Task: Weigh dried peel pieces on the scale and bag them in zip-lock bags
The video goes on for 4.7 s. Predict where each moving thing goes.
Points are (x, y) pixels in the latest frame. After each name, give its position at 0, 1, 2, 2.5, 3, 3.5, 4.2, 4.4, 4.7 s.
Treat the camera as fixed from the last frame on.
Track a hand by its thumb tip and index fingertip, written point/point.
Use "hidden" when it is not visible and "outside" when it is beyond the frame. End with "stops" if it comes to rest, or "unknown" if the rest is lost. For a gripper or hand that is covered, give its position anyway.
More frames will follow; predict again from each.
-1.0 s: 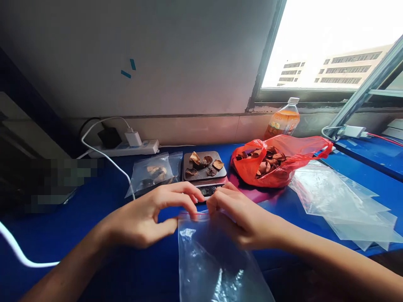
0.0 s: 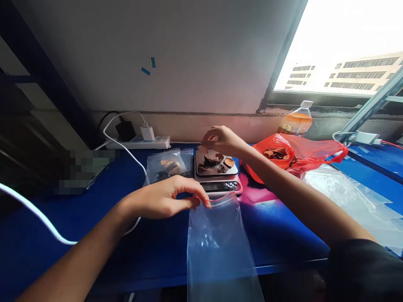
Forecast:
clear zip-lock bag: (220, 252) (212, 256) (206, 246) (205, 246) (205, 245) (205, 246) (213, 244) (220, 255) (215, 256)
pale curled dried peel piece: (204, 148) (221, 269) (219, 274) (219, 273) (219, 272) (217, 275) (222, 280) outside (226, 299)
orange-brown dried peel piece: (229, 163) (227, 162) (201, 271) (200, 272) (199, 271) (199, 271) (202, 268) (209, 286) (206, 284)
brown dried peel piece: (219, 157) (218, 157) (206, 243) (208, 244) (208, 244) (209, 247) (204, 245) (209, 258) (207, 258)
dark dried peel piece: (203, 168) (203, 168) (206, 161) (198, 232) (198, 235) (198, 239) hidden hidden hidden
dark dried peel piece: (221, 169) (221, 169) (223, 169) (224, 168) (229, 173) (218, 198) (219, 238) (228, 252) (224, 250)
left hand: (200, 203)/(210, 211) (202, 194)/(204, 202) (196, 186)/(198, 192) (198, 185)/(198, 192) (199, 186)/(200, 193) (203, 185)/(206, 189) (207, 180)/(210, 175) (216, 189)/(215, 186) (212, 186)/(213, 185)
right hand: (207, 148)/(205, 151) (221, 154)/(214, 151) (204, 166)/(201, 165) (224, 163)/(225, 152) (231, 173)/(224, 170) (221, 180)/(217, 178) (228, 188)/(220, 174) (225, 193)/(216, 185) (224, 192)/(217, 181)

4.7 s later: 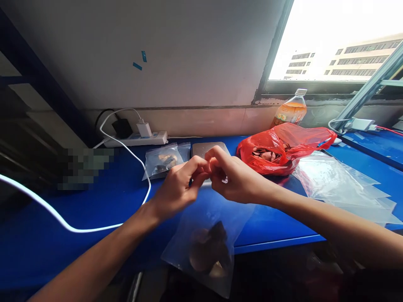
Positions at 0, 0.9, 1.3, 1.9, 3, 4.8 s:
clear zip-lock bag: (207, 233) (165, 163) (164, 170) stops
red plastic bag of dried peel: (279, 150) (279, 150) (275, 145) (273, 140) (271, 130) hidden
pale curled dried peel piece: (218, 269) (178, 181) (176, 188) stops
orange-brown dried peel piece: (200, 258) (165, 181) hidden hidden hidden hidden
brown dried peel piece: (201, 237) (165, 171) hidden hidden hidden hidden
dark curled dried peel piece: hidden hidden hidden hidden (214, 158) (199, 153)
left hand: (205, 174)/(206, 174) (153, 129)/(154, 128) (168, 150)/(170, 157) (173, 152)/(184, 152) (204, 155)/(213, 152) (199, 156)/(201, 154)
right hand: (217, 180)/(209, 169) (292, 141)/(284, 143) unknown

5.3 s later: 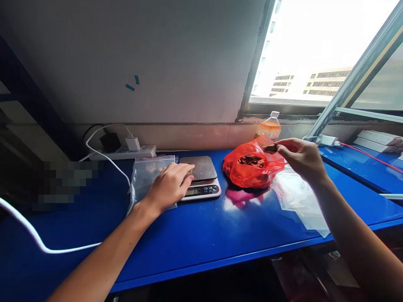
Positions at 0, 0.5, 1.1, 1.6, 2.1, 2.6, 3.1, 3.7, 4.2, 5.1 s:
tan rounded dried peel piece: (271, 148) (208, 162) (198, 162) stops
dark pointed dried peel piece: hidden hidden hidden hidden (266, 145) (230, 165) (228, 168) (218, 169) (218, 170) (204, 173)
left hand: (191, 176)/(196, 169) (186, 175)/(188, 167) (182, 166)/(184, 160) (169, 180)/(168, 166) (170, 180)/(169, 168) (170, 180)/(170, 168) (169, 181)/(170, 169) (170, 182)/(170, 170) stops
right hand: (276, 149)/(273, 147) (213, 164)/(210, 163) (271, 154)/(267, 155) unknown

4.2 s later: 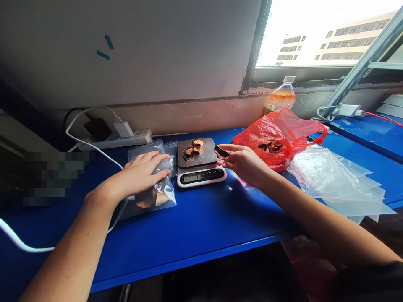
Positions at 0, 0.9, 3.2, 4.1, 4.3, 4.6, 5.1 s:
red plastic bag of dried peel: (274, 143) (274, 143) (274, 143) (274, 143) (269, 144) (265, 145) (261, 147)
dark pointed dried peel piece: (221, 152) (205, 157) (201, 156) stops
left hand: (169, 170)/(167, 156) (170, 170)/(169, 156) (168, 167)/(166, 156) (165, 166)/(167, 155) (168, 167)/(166, 156) (168, 167)/(167, 156) (176, 157)/(173, 141)
right hand: (227, 162)/(217, 147) (211, 170)/(205, 167) (265, 133)/(276, 136) unknown

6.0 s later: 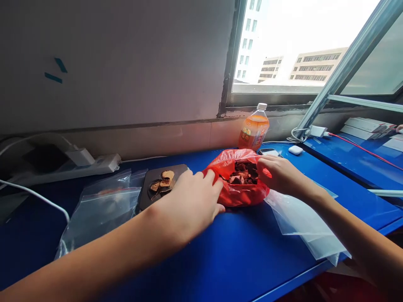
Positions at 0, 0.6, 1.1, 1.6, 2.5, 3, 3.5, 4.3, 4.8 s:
red plastic bag of dried peel: (238, 178) (238, 183) (239, 183) (240, 180) (246, 175) (250, 171) (250, 171) (245, 174) (241, 175)
small thin dried peel piece: hidden hidden hidden hidden (240, 157) (205, 189) (215, 178) hidden hidden
left hand: (225, 210)/(220, 192) (229, 167)/(228, 169) (236, 168)/(233, 168) (241, 164)/(238, 160) (232, 156)/(226, 155) (189, 177)/(190, 180) (129, 184)/(135, 184) (224, 166)/(223, 174) (210, 184)/(214, 191)
right hand: (261, 171)/(262, 176) (263, 173)/(263, 178) (253, 181)/(248, 182) (257, 182)/(254, 184) (245, 164)/(245, 155) (210, 192)/(205, 186) (217, 185)/(214, 179) (241, 183)/(240, 183) (240, 184)/(239, 177)

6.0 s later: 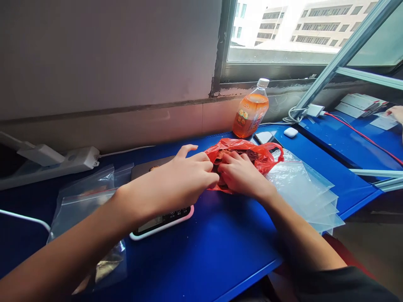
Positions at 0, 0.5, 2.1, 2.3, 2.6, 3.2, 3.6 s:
left hand: (196, 184)/(207, 194) (192, 181)/(203, 191) (190, 177)/(192, 187) (192, 176)/(193, 187) (196, 172)/(195, 183) (196, 170)/(195, 181) (195, 170)/(198, 173)
right hand: (224, 174)/(221, 174) (233, 162)/(230, 161) (222, 156)/(224, 163) (223, 156)/(227, 162) (220, 154)/(227, 158) unknown

